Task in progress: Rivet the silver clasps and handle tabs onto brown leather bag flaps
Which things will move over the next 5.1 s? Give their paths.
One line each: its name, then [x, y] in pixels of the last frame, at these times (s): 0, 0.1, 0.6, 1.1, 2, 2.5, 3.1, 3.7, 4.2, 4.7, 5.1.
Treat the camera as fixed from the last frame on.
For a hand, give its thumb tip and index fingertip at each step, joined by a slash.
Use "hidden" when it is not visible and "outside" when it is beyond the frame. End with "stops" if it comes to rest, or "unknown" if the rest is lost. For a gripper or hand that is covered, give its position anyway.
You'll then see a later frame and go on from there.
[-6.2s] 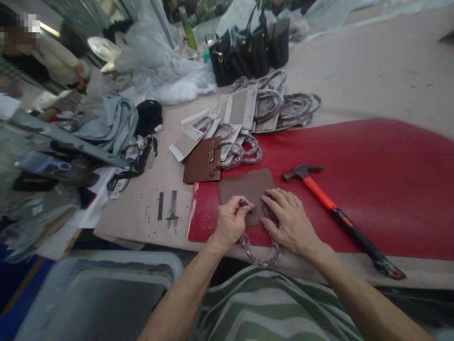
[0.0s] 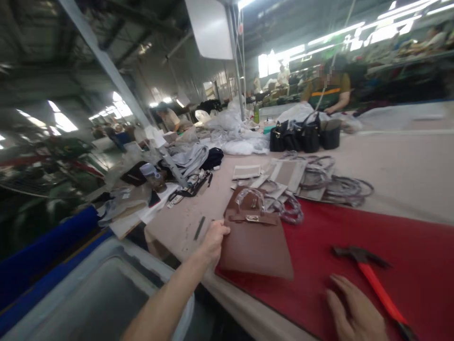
brown leather bag panel with wrapped handle: [255, 246] [276, 283] [276, 308] [301, 273] [299, 259] [297, 258] [296, 257] stops
silver T-shaped flat punch: hidden [207, 234] [207, 234] [207, 234] [207, 234] [207, 234] [207, 234] [209, 232] [205, 225] [227, 243] [223, 243]
left hand: [232, 231]/[236, 226] [253, 262]/[255, 258] [256, 269]/[267, 266] [301, 246]/[308, 245] [284, 275]/[280, 255] [280, 274]/[278, 255] [201, 228]/[199, 230] [210, 235]/[205, 235] [210, 224]/[206, 227] [231, 246]/[230, 241] [232, 249]/[232, 243]

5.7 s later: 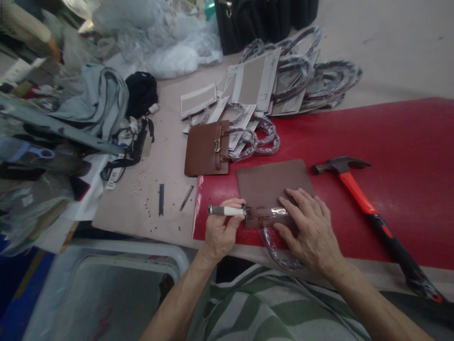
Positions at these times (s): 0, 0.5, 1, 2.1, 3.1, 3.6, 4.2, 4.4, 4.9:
claw hammer with orange and black handle: [372, 215] [372, 215] [372, 215] [372, 215] [381, 241] [395, 280] [395, 228] [388, 225] [388, 230]
silver T-shaped flat punch: [227, 211] [234, 210] [236, 204] [243, 208] [252, 204] [254, 207] [252, 207] [252, 207] [243, 212]
left hand: [241, 213]/[242, 210] [247, 212]/[247, 210] [249, 210]/[249, 208] [251, 213]/[253, 210] [253, 214]/[259, 211] [254, 213]/[260, 212] [253, 214]/[259, 211] [253, 215]/[258, 211] [249, 215]/[251, 213]

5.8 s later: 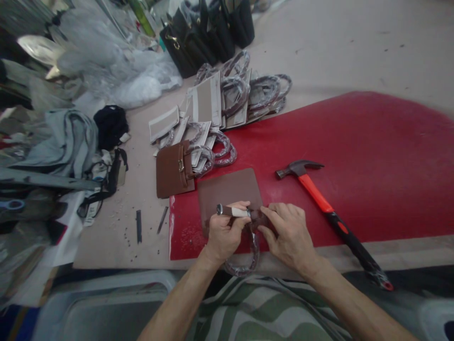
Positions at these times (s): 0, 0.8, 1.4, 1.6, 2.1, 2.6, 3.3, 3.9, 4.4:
claw hammer with orange and black handle: [331, 214] [331, 214] [330, 214] [327, 220] [324, 232] [353, 241] [345, 237] outside [364, 259]
silver T-shaped flat punch: [235, 211] [242, 213] [242, 212] [246, 211] [248, 207] [244, 202] [251, 208] [253, 206] [254, 213]
left hand: [246, 215]/[247, 211] [249, 214]/[252, 213] [249, 216]/[253, 215] [251, 214]/[254, 212] [253, 213]/[256, 209] [252, 212]/[256, 208] [254, 213]/[258, 211] [255, 214]/[260, 210] [256, 214]/[260, 214]
right hand: [262, 223]/[260, 212] [262, 223]/[260, 211] [322, 220]/[325, 209] [323, 221]/[324, 215] [307, 211]/[308, 217] [332, 246]/[355, 258] [326, 237]/[348, 251] [386, 272]/[396, 263] [375, 270]/[393, 268]

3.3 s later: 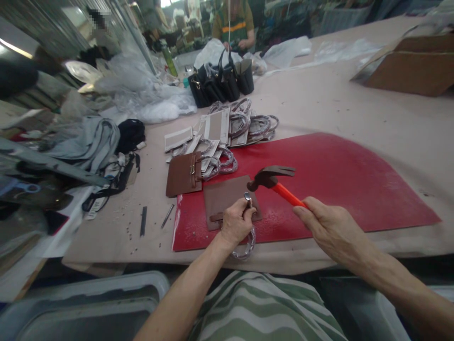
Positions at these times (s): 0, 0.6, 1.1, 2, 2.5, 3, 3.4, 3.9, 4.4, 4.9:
claw hammer with orange and black handle: [308, 208] [345, 180] [313, 209] [307, 208] stops
silver T-shaped flat punch: [249, 202] [251, 199] [252, 205] [217, 188] [196, 200] [192, 206] stops
left hand: [250, 208]/[253, 206] [251, 208]/[255, 205] [252, 209]/[255, 208] [227, 194]/[229, 195] [196, 210]/[195, 212] [215, 216]/[214, 215] [219, 220]/[223, 221] [212, 222]/[222, 226] [189, 217]/[196, 215] [170, 214]/[167, 218]
right hand: [297, 206]/[310, 217] [310, 191]/[323, 203] [313, 204]/[327, 214] [256, 216]/[253, 203] [257, 214]/[257, 201] [255, 215]/[257, 205] [256, 212]/[248, 212] [257, 213]/[254, 223] [244, 222]/[248, 215] [244, 216]/[240, 203]

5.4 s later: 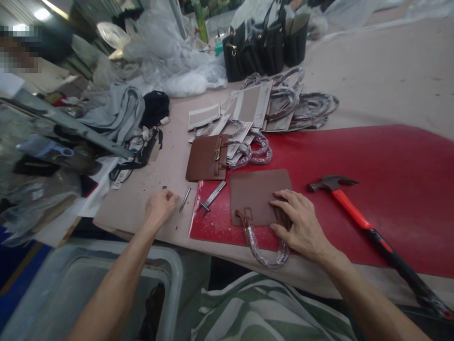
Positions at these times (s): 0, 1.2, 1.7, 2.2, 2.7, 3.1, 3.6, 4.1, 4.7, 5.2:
claw hammer with orange and black handle: [370, 230] [370, 230] [370, 230] [370, 230] [370, 230] [370, 230] [370, 230] [370, 230] [370, 230] [361, 246]
black flat punch: [165, 190] [205, 197] [241, 201] [245, 205] [248, 211] [249, 214] [254, 214] [257, 209] stops
left hand: [174, 196]/[171, 200] [210, 202]/[208, 193] [245, 208]/[245, 202] [249, 212]/[248, 206] [251, 215]/[253, 209] [252, 215]/[254, 211] [254, 215]/[259, 211] [255, 211]/[261, 208] stops
right hand: [272, 221]/[270, 204] [271, 221]/[270, 205] [272, 221]/[270, 205] [272, 221]/[270, 205] [272, 221]/[271, 205] [273, 222]/[270, 205] [272, 222]/[270, 206] [271, 222]/[271, 205] [316, 206]/[318, 194] [336, 226]/[341, 226]

